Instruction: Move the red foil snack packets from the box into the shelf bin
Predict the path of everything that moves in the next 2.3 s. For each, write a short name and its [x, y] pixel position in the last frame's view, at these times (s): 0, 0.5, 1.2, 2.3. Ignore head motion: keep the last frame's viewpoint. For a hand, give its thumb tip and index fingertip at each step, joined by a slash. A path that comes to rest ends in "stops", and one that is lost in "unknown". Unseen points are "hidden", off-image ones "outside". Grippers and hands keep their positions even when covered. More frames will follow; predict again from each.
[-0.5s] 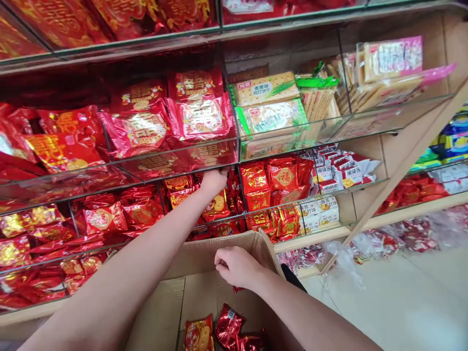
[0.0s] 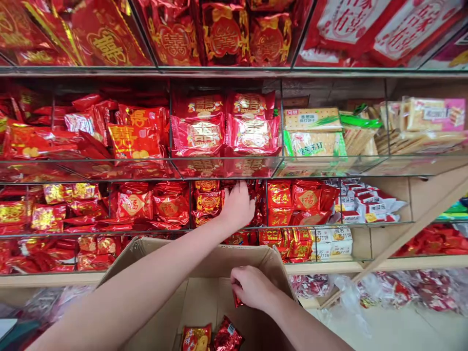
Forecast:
red and gold foil snack packet: [228, 336] [228, 336] outside [218, 270]
left hand: [253, 200]/[248, 182] outside [199, 337]/[204, 328] [211, 280]/[210, 261]
right hand: [240, 285]/[234, 288] outside/[235, 332] outside [222, 268]/[227, 260]

